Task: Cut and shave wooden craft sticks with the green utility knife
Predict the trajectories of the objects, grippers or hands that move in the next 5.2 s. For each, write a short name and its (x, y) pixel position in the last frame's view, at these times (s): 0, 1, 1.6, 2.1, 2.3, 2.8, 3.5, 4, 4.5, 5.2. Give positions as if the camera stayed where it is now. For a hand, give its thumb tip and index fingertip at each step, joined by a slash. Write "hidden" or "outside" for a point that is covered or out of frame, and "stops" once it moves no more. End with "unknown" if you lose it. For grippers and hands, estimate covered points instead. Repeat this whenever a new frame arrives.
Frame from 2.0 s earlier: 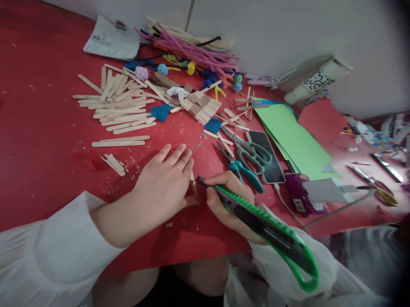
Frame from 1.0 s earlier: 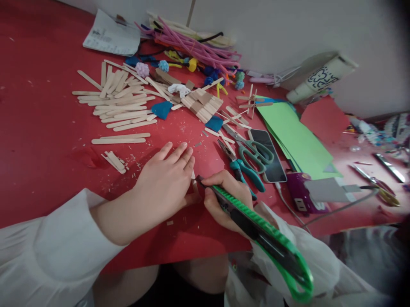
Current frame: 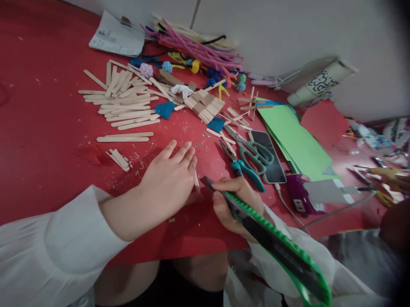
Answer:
green utility knife: (266, 237) (259, 222) (257, 223) (264, 213) (264, 207) (256, 197) (263, 178) (256, 202) (279, 166) (262, 178)
wooden craft stick: (197, 182) (196, 181) (196, 181) (196, 180) (195, 182) (194, 181) (199, 181) (191, 178) (193, 175) (188, 179)
left hand: (197, 186)/(195, 156) (197, 189)/(196, 156) (194, 184)/(195, 158) (187, 167)/(194, 164) (190, 168)/(189, 168) (184, 169)/(178, 169) (184, 174)/(180, 179) (183, 174)/(177, 179) (185, 176)/(179, 179) (186, 198)/(199, 165)
right hand: (217, 192)/(214, 188) (214, 187)/(211, 186) (211, 188)/(210, 188) (216, 185)/(214, 187) (214, 184)/(210, 185) (215, 191)/(203, 184) (224, 183)/(215, 180) (223, 197)/(207, 190) (235, 162)/(225, 158) (220, 171)/(213, 166)

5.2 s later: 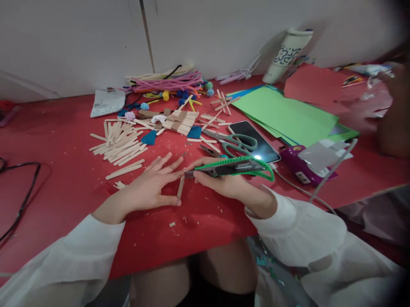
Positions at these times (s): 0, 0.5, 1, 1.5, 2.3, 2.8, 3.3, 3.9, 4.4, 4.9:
green utility knife: (229, 168) (232, 179) (231, 182) (232, 180) (231, 176) (231, 177) (231, 188) (244, 171) (243, 173) (239, 171)
right hand: (194, 173)/(189, 171) (194, 186)/(186, 182) (194, 189)/(183, 184) (193, 190)/(184, 183) (195, 186)/(187, 182) (194, 186)/(186, 183) (192, 192)/(183, 191) (199, 173)/(194, 173) stops

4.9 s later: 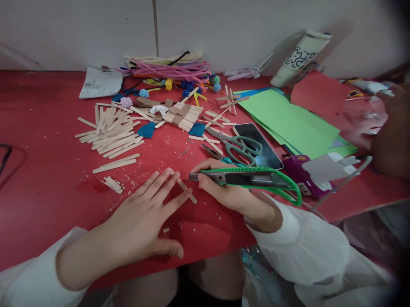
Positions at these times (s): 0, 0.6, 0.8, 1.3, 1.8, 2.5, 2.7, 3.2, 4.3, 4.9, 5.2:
green utility knife: (246, 179) (239, 189) (240, 191) (240, 192) (239, 199) (241, 203) (244, 207) (255, 202) (245, 209) (251, 207) (249, 207)
left hand: (184, 253)/(189, 193) (178, 256)/(192, 196) (177, 257)/(193, 195) (178, 256)/(193, 195) (179, 255)/(190, 196) (184, 256)/(196, 194) stops
right hand: (198, 177)/(193, 174) (192, 183)/(186, 182) (193, 181)/(187, 181) (193, 185)/(187, 183) (194, 184)/(186, 186) (198, 185)/(189, 188) (199, 187)/(191, 189) (204, 186)/(198, 190) (197, 188)/(193, 195) (203, 188)/(197, 194) (203, 189)/(196, 195)

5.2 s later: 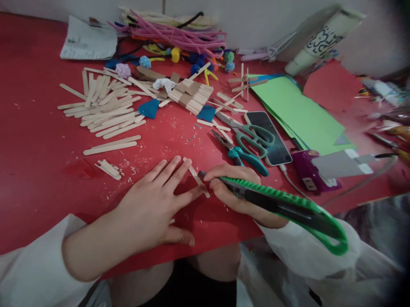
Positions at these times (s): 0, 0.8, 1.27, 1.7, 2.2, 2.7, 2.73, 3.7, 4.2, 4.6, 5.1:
green utility knife: (274, 202) (288, 225) (274, 206) (271, 205) (267, 204) (287, 217) (284, 213) (267, 206) (273, 223) (277, 209) (278, 211)
left hand: (195, 243)/(206, 184) (195, 243)/(204, 185) (196, 249)/(205, 185) (196, 245)/(205, 185) (195, 252)/(205, 187) (198, 248)/(207, 187) (198, 248)/(206, 187) (198, 250)/(204, 187) (198, 247)/(207, 187) stops
right hand: (215, 179)/(208, 185) (219, 184)/(212, 189) (215, 180)/(208, 185) (213, 181)/(206, 186) (209, 180)/(204, 185) (222, 182)/(215, 188) (220, 182)/(214, 188) (210, 182)/(204, 189) (219, 186)/(212, 194) (218, 184)/(211, 189) (216, 184)/(211, 190)

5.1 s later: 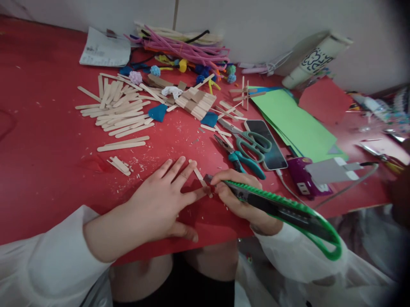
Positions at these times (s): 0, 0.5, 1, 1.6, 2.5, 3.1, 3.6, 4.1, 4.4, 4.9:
green utility knife: (273, 206) (270, 208) (268, 200) (278, 205) (271, 211) (294, 205) (302, 206) (274, 183) (266, 172) (263, 180)
wooden craft stick: (201, 178) (201, 179) (201, 178) (201, 178) (201, 179) (203, 180) (194, 190) (196, 172) (191, 176) (193, 174)
right hand: (219, 182)/(213, 188) (215, 182)/(212, 188) (214, 182)/(210, 189) (223, 183)/(219, 190) (215, 184)/(213, 192) (236, 177)/(230, 181) (238, 176)/(235, 178) (223, 168)/(216, 164) (216, 164)/(213, 162) (213, 169)/(209, 167)

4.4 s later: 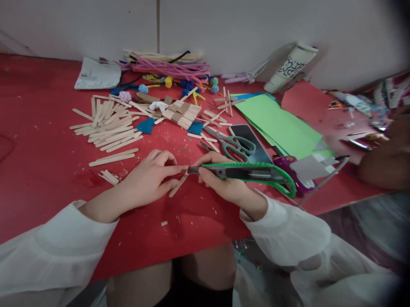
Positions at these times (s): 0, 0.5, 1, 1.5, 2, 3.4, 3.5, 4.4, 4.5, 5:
green utility knife: (242, 174) (242, 182) (240, 185) (239, 188) (237, 197) (237, 188) (237, 189) (244, 174) (236, 180) (187, 189)
wooden craft stick: (179, 183) (182, 181) (182, 181) (182, 182) (182, 182) (181, 183) (181, 183) (182, 176) (187, 181) (172, 119)
left hand: (177, 179)/(186, 170) (178, 183)/(186, 174) (176, 184)/(186, 174) (177, 183)/(189, 171) (176, 184)/(188, 173) (175, 183)/(187, 174) (175, 183)/(187, 174) (182, 188)/(174, 175) (176, 184)/(174, 181) (177, 120)/(172, 130)
right hand: (198, 170)/(196, 168) (198, 175)/(193, 173) (197, 176)/(191, 174) (196, 179)/(190, 177) (195, 180)/(188, 181) (195, 179)/(190, 179) (195, 179)/(189, 180) (209, 162)/(202, 158) (205, 163)/(198, 159) (198, 152)/(189, 146)

